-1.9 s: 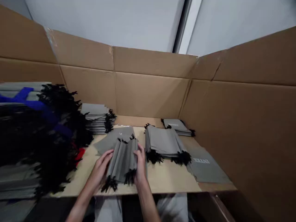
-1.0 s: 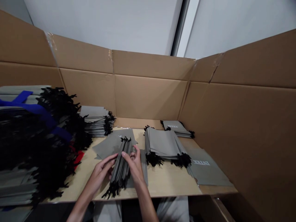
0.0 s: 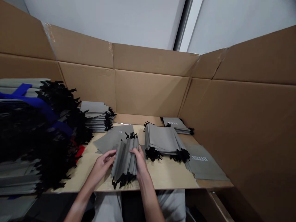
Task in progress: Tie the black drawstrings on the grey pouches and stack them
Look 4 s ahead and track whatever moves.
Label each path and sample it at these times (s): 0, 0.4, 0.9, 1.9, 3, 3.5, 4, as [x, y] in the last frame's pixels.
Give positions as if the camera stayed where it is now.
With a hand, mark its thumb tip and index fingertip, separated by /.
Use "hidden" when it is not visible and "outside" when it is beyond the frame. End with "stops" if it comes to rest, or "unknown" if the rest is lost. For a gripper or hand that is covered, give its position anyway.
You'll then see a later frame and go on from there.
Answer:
stack of grey drawstring pouches: [126, 159] [122, 160] [122, 159] [122, 159] [123, 159] [113, 162] [116, 150]
left hand: [118, 153]/[118, 151] [117, 154]/[118, 151] [112, 151]/[113, 148] [115, 153]/[118, 150] [112, 150]/[112, 148] [118, 156]/[111, 145] [108, 154]/[100, 144]
right hand: [132, 148]/[131, 144] [125, 149]/[133, 141] unknown

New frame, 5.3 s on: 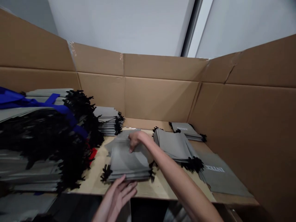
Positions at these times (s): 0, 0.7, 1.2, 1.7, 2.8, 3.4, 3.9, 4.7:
stack of grey drawstring pouches: [129, 163] [127, 167] [130, 162] [133, 163] [141, 164] stops
plain grey drawstring pouch: [128, 157] [124, 162] [126, 157] [130, 158] [125, 162] [125, 161] [125, 162] [122, 166]
left hand: [122, 180]/[127, 175] [125, 188]/[123, 178] [120, 185]/[123, 183] unknown

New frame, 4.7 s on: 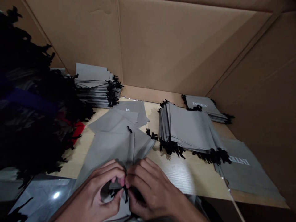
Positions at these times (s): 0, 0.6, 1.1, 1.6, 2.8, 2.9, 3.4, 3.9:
plain grey drawstring pouch: [107, 157] [109, 156] [106, 153] [105, 153] [106, 142] [106, 143] [114, 143] [114, 143]
left hand: [118, 186]/[121, 190] [118, 175]/[117, 178] [114, 174]/[115, 178] [115, 177]/[114, 181] [106, 173]/[107, 166] [104, 173]/[109, 167] [106, 170]/[109, 167] [103, 169]/[105, 168]
right hand: [133, 188]/[126, 185] [123, 183]/[118, 179] [130, 176]/[120, 173] [129, 178]/[123, 175] [110, 166]/[112, 164] [111, 166]/[111, 164] [114, 170]/[112, 170] [113, 168]/[113, 166]

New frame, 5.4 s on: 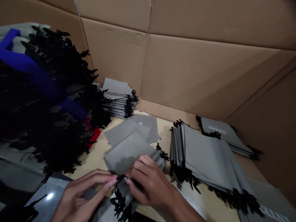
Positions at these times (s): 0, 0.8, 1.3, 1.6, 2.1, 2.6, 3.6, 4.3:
left hand: [115, 182]/[115, 183] [123, 182]/[122, 184] [122, 178]/[121, 178] [125, 179]/[126, 174] [126, 178]/[125, 181] [121, 181]/[120, 177] [109, 181]/[110, 174] [113, 200]/[118, 198]
right hand: [129, 179]/[127, 180] [129, 186]/[129, 188] [132, 183]/[130, 188] [136, 179]/[132, 181] [136, 183]/[132, 186] [137, 181]/[132, 180] [134, 182]/[132, 179] [134, 198]/[127, 189]

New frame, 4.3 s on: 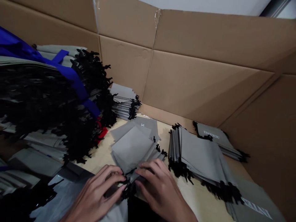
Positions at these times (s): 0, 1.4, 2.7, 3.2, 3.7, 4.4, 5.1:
left hand: [121, 184]/[126, 182] [136, 182]/[138, 184] [134, 187]/[133, 183] [135, 187]/[135, 185] unknown
right hand: [139, 181]/[134, 173] [146, 187]/[144, 186] [147, 192]/[147, 188] [148, 191]/[147, 190] [150, 195]/[145, 192] [150, 197]/[146, 193] [148, 197]/[142, 193]

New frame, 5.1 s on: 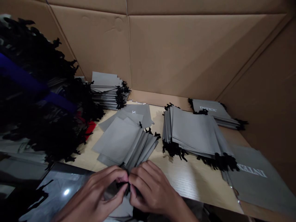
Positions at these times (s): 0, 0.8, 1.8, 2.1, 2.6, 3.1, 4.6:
grey drawstring pouch with logo: [127, 152] [125, 146] [123, 144] [122, 142] stops
left hand: [121, 186]/[127, 180] [118, 176]/[118, 175] [120, 161]/[124, 164] [117, 164]/[118, 162] [118, 158]/[119, 159] [120, 157]/[120, 157] [113, 159]/[116, 154]
right hand: [136, 185]/[128, 182] [122, 174]/[126, 173] [122, 166]/[122, 165] [124, 160]/[119, 159] [124, 158]/[120, 158] [125, 157]/[120, 156] [121, 153]/[120, 152]

